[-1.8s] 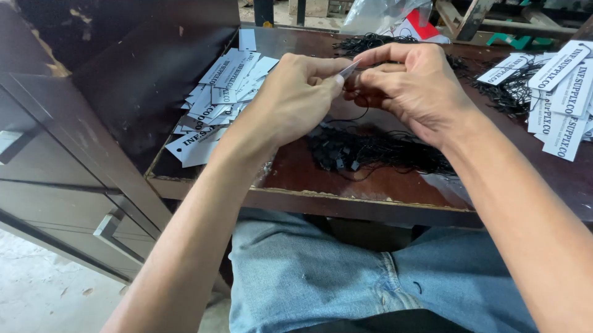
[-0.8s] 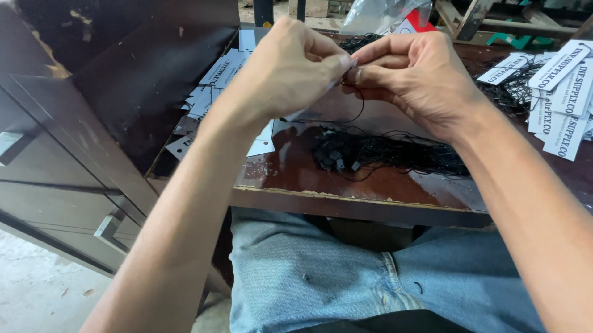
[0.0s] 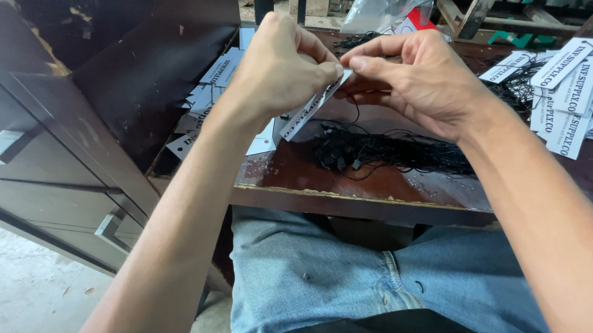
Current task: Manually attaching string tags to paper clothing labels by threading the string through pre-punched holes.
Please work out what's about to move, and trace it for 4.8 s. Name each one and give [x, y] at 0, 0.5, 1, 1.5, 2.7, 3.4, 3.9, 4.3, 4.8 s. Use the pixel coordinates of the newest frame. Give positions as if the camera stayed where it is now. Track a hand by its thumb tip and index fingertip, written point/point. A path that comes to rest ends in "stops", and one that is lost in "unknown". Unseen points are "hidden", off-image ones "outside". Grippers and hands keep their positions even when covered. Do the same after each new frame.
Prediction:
white printed paper label: [313, 106] [324, 122] [334, 117] [326, 105] [303, 92] [346, 76] [374, 54] [509, 55] [506, 81]
black tag string: [357, 111] [364, 115] [360, 112] [341, 66] [365, 81] [363, 69] [343, 97] hidden hidden
left hand: [336, 68]/[338, 83] [339, 68]/[343, 85] [338, 73]/[338, 81] [312, 71]/[319, 76] [289, 59]/[292, 64] [318, 39]/[326, 44] [327, 26]/[329, 39] [290, 68]/[292, 73] [283, 77]/[287, 81]
right hand: [348, 65]/[337, 65] [337, 82]/[339, 73] [337, 79]/[339, 70] [358, 61]/[361, 57] [444, 123]/[436, 107] [392, 117]/[384, 116] [394, 107]/[379, 102] [510, 83]/[516, 89] [541, 84]/[551, 98]

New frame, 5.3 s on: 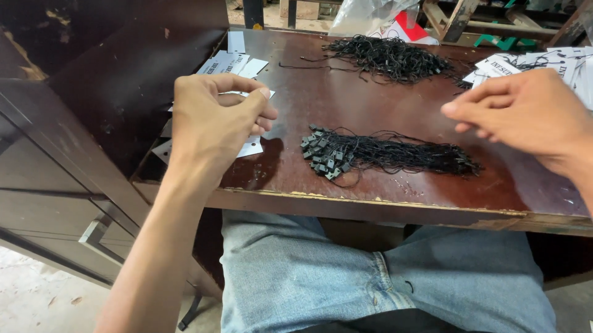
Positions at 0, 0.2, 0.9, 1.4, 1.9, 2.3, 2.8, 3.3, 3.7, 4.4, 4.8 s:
black tag string: hidden hidden [317, 121] [316, 125] [325, 100] [343, 104] [355, 99] [359, 103] [361, 104] [368, 102] [361, 109]
left hand: [265, 93]/[273, 100] [279, 108]/[288, 110] [305, 120]/[318, 122] [303, 122]/[309, 131] [304, 96]/[305, 112] [284, 98]/[283, 111] [280, 103]/[281, 116] [279, 106]/[279, 119] [275, 101]/[276, 116] [274, 102]/[275, 114] [274, 97]/[271, 108]
right hand: [444, 113]/[450, 112] [388, 125]/[385, 121] [319, 117]/[311, 119] [320, 123]/[315, 123] [330, 118]/[331, 122] [384, 130]/[384, 135] [416, 112]/[413, 113] [429, 106]/[423, 110] [426, 116]/[414, 110] [446, 104]/[440, 106] [431, 132]/[425, 142]

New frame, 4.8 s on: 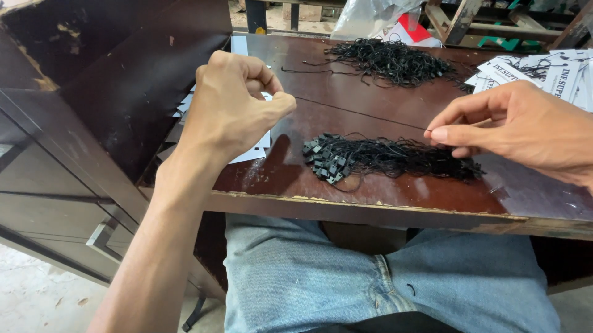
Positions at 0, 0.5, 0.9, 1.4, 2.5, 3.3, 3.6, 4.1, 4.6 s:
black tag string: [361, 114] [365, 110] [363, 114] [374, 123] [394, 134] [368, 115] [362, 132] [363, 123] [372, 124]
left hand: [276, 102]/[273, 113] [279, 106]/[277, 116] [282, 99]/[279, 112] [277, 90]/[289, 86] [375, 103]/[382, 103] [356, 94]/[355, 91] [244, 85]/[239, 72] [211, 82]/[226, 88] [237, 87]/[221, 68]
right hand: [431, 136]/[426, 145] [436, 130]/[434, 130] [421, 128]/[423, 122] [419, 102]/[424, 97] [409, 112]/[409, 105] [386, 100]/[389, 91] [390, 119]/[383, 98] [386, 98]/[380, 91] [374, 100]/[371, 95]

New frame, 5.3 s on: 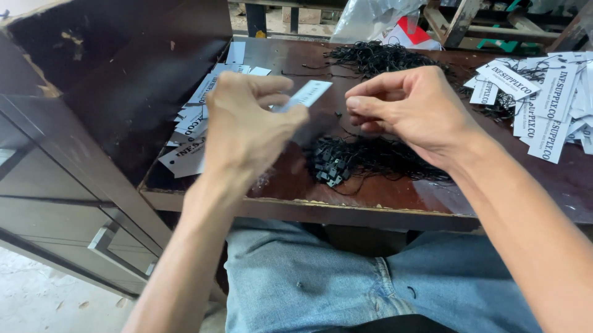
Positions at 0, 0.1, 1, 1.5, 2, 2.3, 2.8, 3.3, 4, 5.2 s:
white printed paper label: [304, 97] [322, 102] [323, 106] [318, 122] [321, 123] [317, 133] [326, 137] [329, 145] [355, 127] [333, 94]
black tag string: [350, 130] [348, 128] [341, 123] [349, 124] [350, 124] [347, 126] [341, 117] [322, 101] [321, 99] [350, 77]
left hand: [303, 110]/[291, 83] [322, 115]/[307, 90] [337, 112]/[324, 88] [329, 106]/[325, 85] [344, 99]/[338, 91] [323, 101]/[332, 98] [322, 97]/[326, 108] [319, 92]/[324, 97] [319, 100]/[322, 104] [292, 86]/[296, 91]
right hand: [346, 104]/[345, 101] [345, 97]/[341, 97] [336, 101]/[333, 96] [334, 96]/[336, 92] [331, 100]/[332, 95] [324, 103]/[327, 103] [334, 75]/[322, 92] [320, 106]/[316, 100] [325, 93]/[324, 91] [413, 72]/[414, 65]

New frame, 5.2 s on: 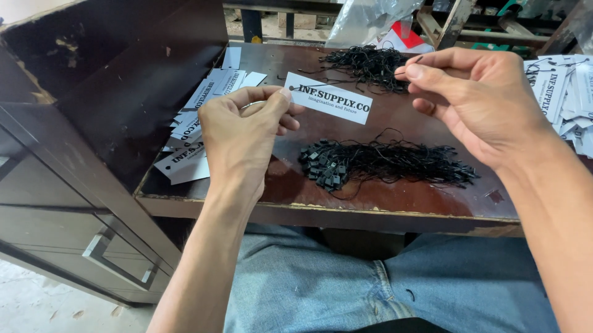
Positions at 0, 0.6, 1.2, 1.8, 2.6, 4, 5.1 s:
white printed paper label: [328, 98] [314, 92] [313, 96] [352, 73] [505, 75] stops
black tag string: [345, 81] [343, 91] [309, 131] [342, 118] hidden hidden hidden
black tag string: hidden hidden hidden hidden hidden [327, 134] [323, 95]
left hand: [288, 90]/[292, 95] [275, 91]/[281, 95] [274, 87]/[278, 91] [279, 90]/[280, 83] [280, 92]/[290, 94] [325, 132]/[328, 123] [282, 92]/[286, 91]
right hand: [407, 75]/[407, 69] [405, 102]/[406, 99] [355, 103]/[348, 104] [383, 109]/[377, 105] [520, 81]/[520, 95] [328, 130]/[326, 138] [367, 116]/[361, 113]

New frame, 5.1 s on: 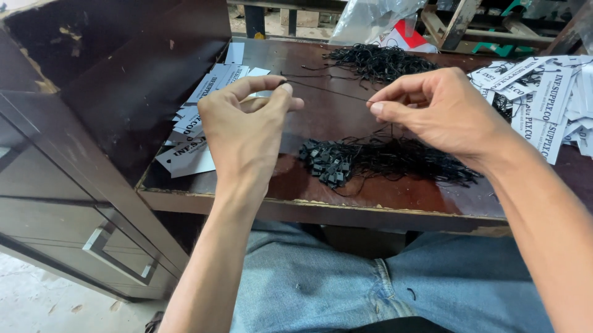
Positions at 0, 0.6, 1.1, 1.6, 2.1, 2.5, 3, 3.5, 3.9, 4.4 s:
white printed paper label: hidden hidden hidden hidden hidden [259, 59] [317, 84] [326, 90] [333, 88] [317, 109]
black tag string: [329, 91] [338, 83] [333, 117] [329, 119] [334, 116] [329, 112] [335, 116] stops
left hand: [287, 87]/[292, 86] [270, 92]/[277, 88] [253, 92]/[250, 79] [236, 76]/[223, 70] [221, 70]/[231, 64] [238, 52]/[232, 61] [293, 89]/[292, 116] [306, 96]/[308, 123] [323, 80]/[332, 105] [342, 82]/[342, 78]
right hand: [373, 113]/[366, 110] [411, 90]/[408, 87] [389, 90]/[383, 87] [365, 104]/[357, 99] [355, 107]/[349, 101] [336, 99]/[339, 85] [337, 89]/[341, 77] [336, 93]/[340, 75] [341, 91]/[337, 82] [341, 87]/[335, 76]

